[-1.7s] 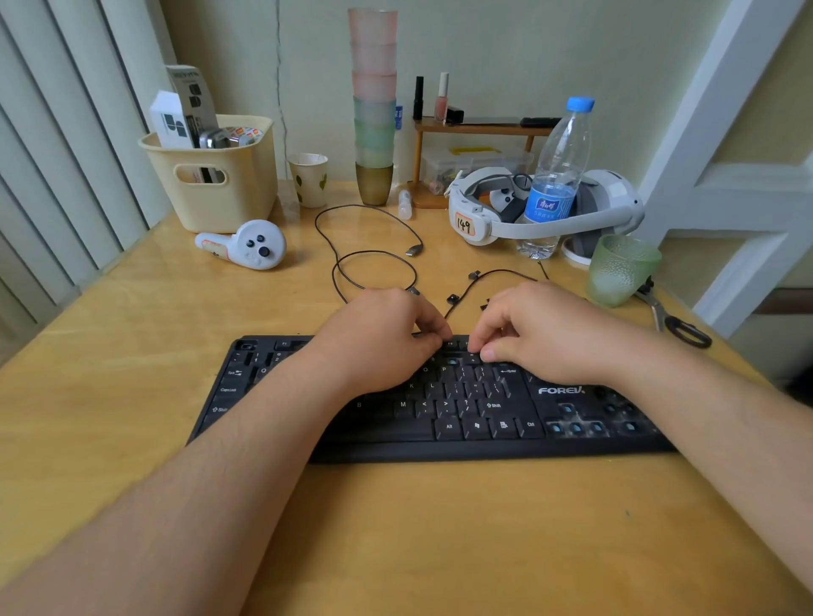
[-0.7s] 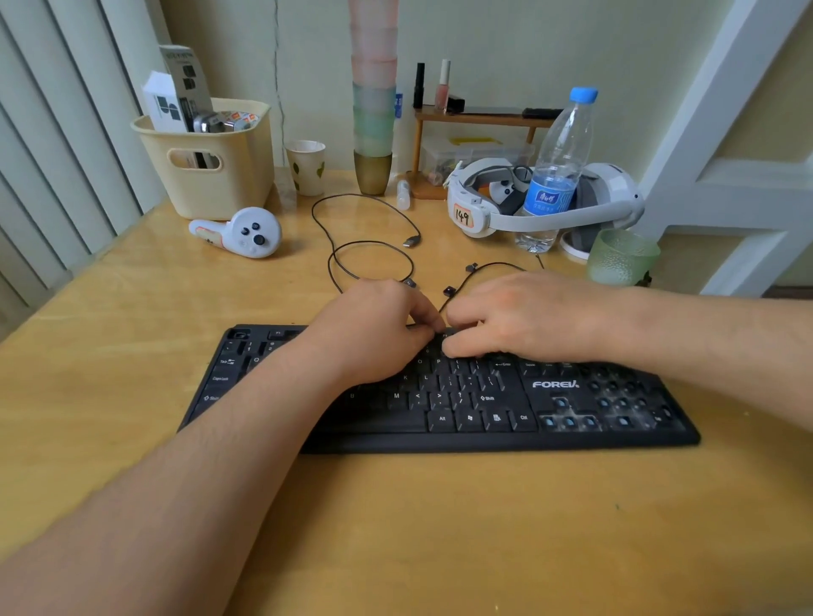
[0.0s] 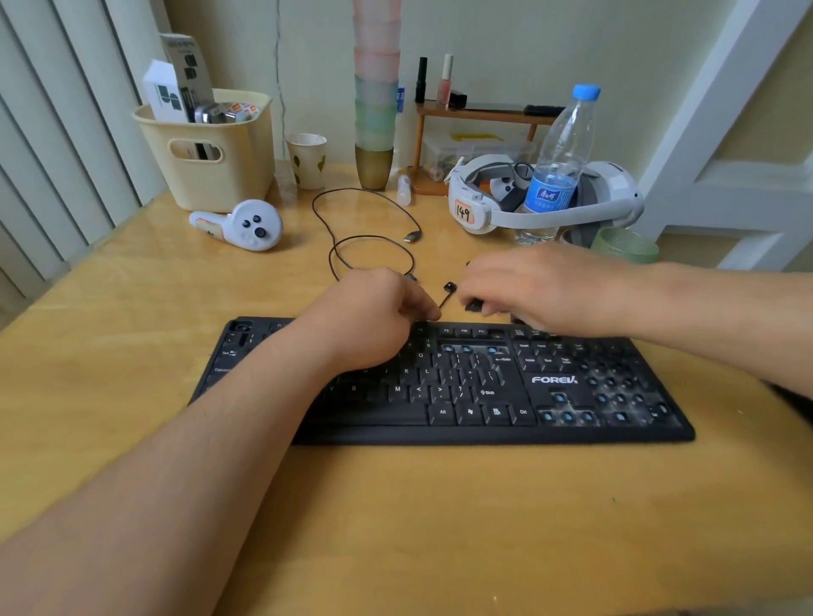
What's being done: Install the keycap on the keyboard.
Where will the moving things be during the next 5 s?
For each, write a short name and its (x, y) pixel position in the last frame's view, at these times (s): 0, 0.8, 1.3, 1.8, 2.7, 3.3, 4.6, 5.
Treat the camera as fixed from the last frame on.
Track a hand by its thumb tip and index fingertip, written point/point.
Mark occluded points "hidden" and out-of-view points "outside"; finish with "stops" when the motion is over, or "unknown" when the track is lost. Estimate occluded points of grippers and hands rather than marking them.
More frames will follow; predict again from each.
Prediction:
small black keycap: (474, 305) (479, 297) (469, 308) (463, 316) (465, 335) (465, 337) (476, 332) (467, 334)
left hand: (404, 309)/(443, 316) (470, 293)/(471, 305) (462, 300)/(449, 321) (437, 280)/(436, 294) (410, 290)/(414, 289) (432, 304)/(435, 302) (443, 315)/(445, 314) (450, 317)/(447, 317)
right hand: (482, 303)/(465, 305) (464, 319)/(485, 292) (466, 312)/(455, 303) (460, 322)/(463, 313) (457, 339)/(463, 339) (463, 344)/(465, 347) (474, 337)/(489, 304) (462, 344)/(489, 316)

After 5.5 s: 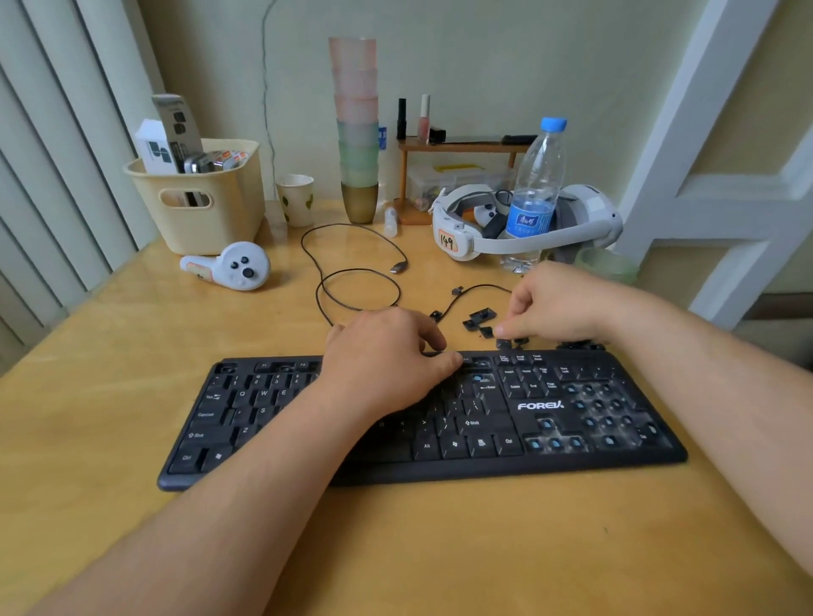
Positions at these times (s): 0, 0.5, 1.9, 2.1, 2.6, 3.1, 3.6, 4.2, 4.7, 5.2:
black arrow keycap: (504, 343) hidden (483, 322) (485, 321) (494, 326) (527, 376) (549, 418) stops
left hand: (462, 347)/(439, 343) (448, 332)/(444, 334) (467, 324)/(482, 305) (464, 322)/(481, 312) (481, 329)/(485, 304) (504, 373)/(514, 357) (463, 349)/(475, 331) stops
right hand: (490, 333)/(509, 333) (482, 317)/(498, 323) (473, 344)/(474, 312) (478, 342)/(476, 307) (501, 343)/(493, 322) (534, 392)/(524, 374) (547, 428)/(538, 416) (544, 426)/(544, 421) (542, 410)/(547, 418) (542, 415)/(544, 399)

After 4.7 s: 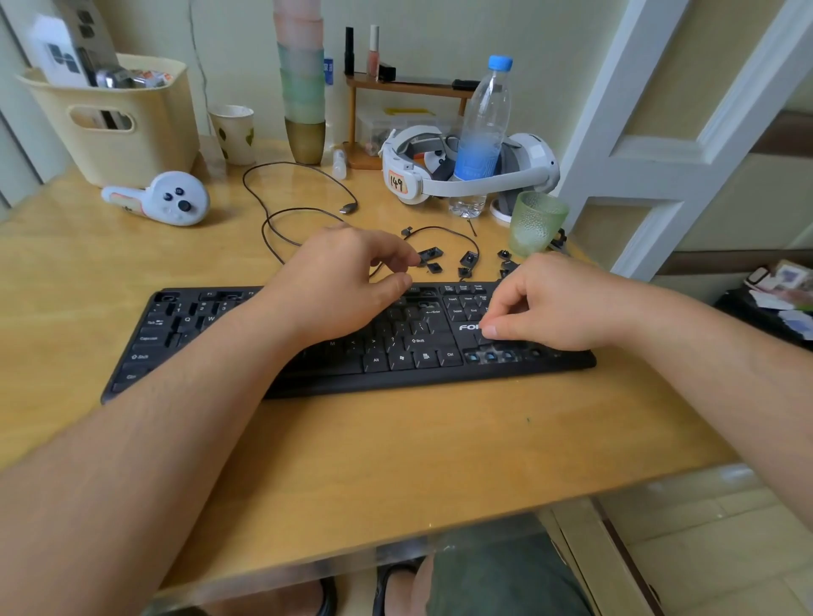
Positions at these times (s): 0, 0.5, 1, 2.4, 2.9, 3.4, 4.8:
right hand: (480, 329)/(485, 335) (480, 334)/(482, 320) (477, 335)/(486, 314) (497, 331)/(495, 325) (487, 330)/(479, 328) (483, 336)/(480, 335) (486, 329)/(485, 321)

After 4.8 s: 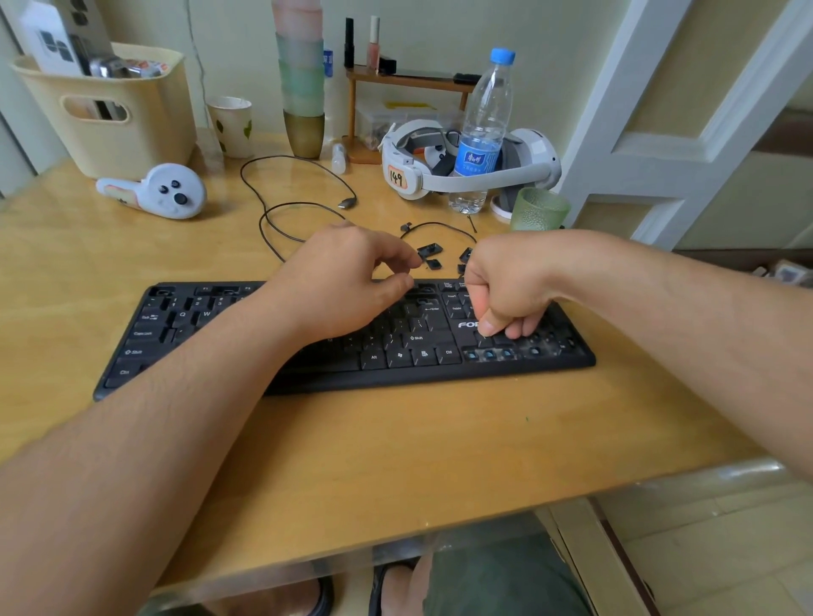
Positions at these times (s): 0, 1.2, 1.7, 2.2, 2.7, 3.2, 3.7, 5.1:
black arrow keycap: (486, 338) (496, 324) stops
wide black zero keycap: (466, 255) (472, 251) (477, 255) (423, 222) (426, 227) (439, 235) (573, 323) (540, 349)
left hand: (413, 270)/(427, 251) (489, 329)/(497, 322) (453, 282)/(455, 277) (417, 224)/(424, 223) (408, 245)/(418, 216) (431, 245)/(430, 230) (515, 304)/(536, 300) (545, 338)/(526, 328)
right hand: (485, 326)/(485, 318) (481, 244)/(469, 243) (487, 255)/(475, 255) (413, 244)/(419, 221) (422, 245)/(427, 216) (442, 247)/(437, 228) (569, 332)/(557, 313) (541, 352)/(534, 340)

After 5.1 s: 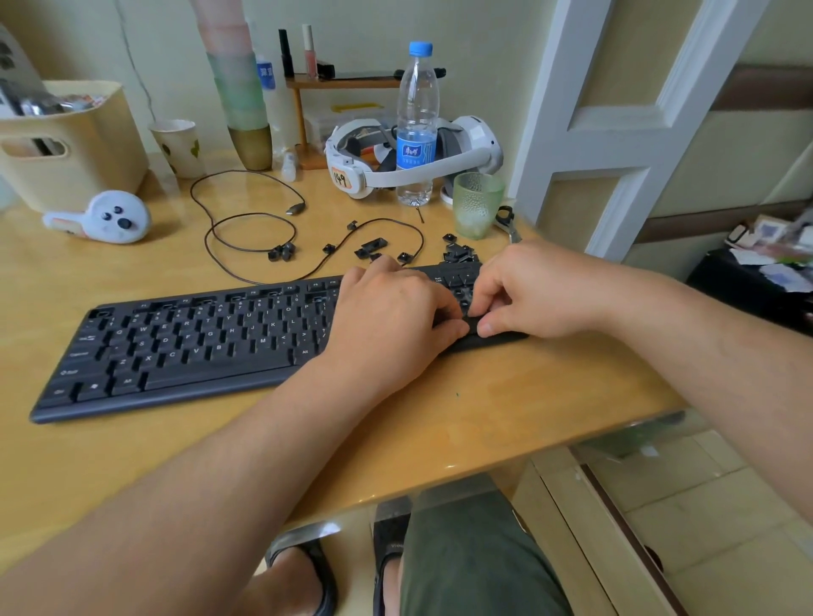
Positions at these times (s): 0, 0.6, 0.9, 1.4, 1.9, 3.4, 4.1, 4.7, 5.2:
left hand: (470, 314)/(456, 308) (468, 310)/(462, 307) (464, 306)/(460, 309) (445, 287)/(446, 291) (431, 271)/(422, 278) (363, 214)/(356, 200) (352, 201)/(362, 193) (354, 201)/(361, 205) (370, 209)/(383, 200)
right hand: (473, 329)/(467, 319) (475, 320)/(476, 320) (475, 326)/(477, 317) (460, 322)/(494, 307) (479, 253)/(490, 257) (371, 215)/(369, 203) (375, 215)/(358, 190) (376, 212)/(364, 194) (382, 214)/(375, 189)

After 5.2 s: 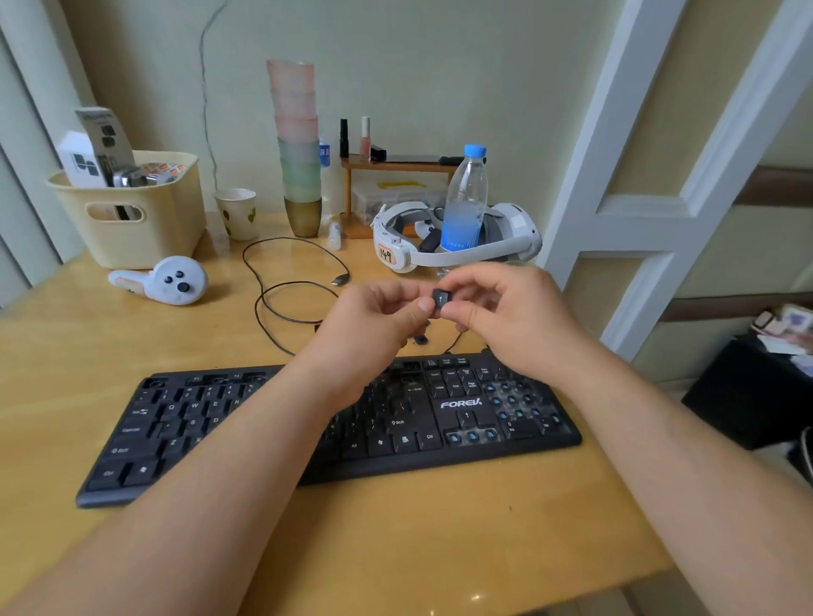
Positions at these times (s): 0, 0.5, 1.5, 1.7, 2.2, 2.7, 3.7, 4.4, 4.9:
small square black keycap: (441, 298) (451, 341) (483, 425) (477, 430) (475, 430) (478, 434) (471, 427) (470, 431) (465, 435)
left hand: (429, 304)/(442, 296) (443, 336)/(461, 327) (436, 344)/(445, 335) (450, 379)/(456, 358) (471, 428)/(465, 399) (466, 419)/(457, 385) (459, 401)/(449, 393) (463, 396)/(459, 395) (468, 398)/(457, 395)
right hand: (441, 310)/(438, 287) (467, 337)/(452, 326) (480, 430)/(474, 419) (475, 436)/(468, 425) (470, 435)/(471, 437) (471, 437)/(480, 408) (466, 422)/(468, 411) (479, 435)/(457, 414) (467, 436)/(466, 436)

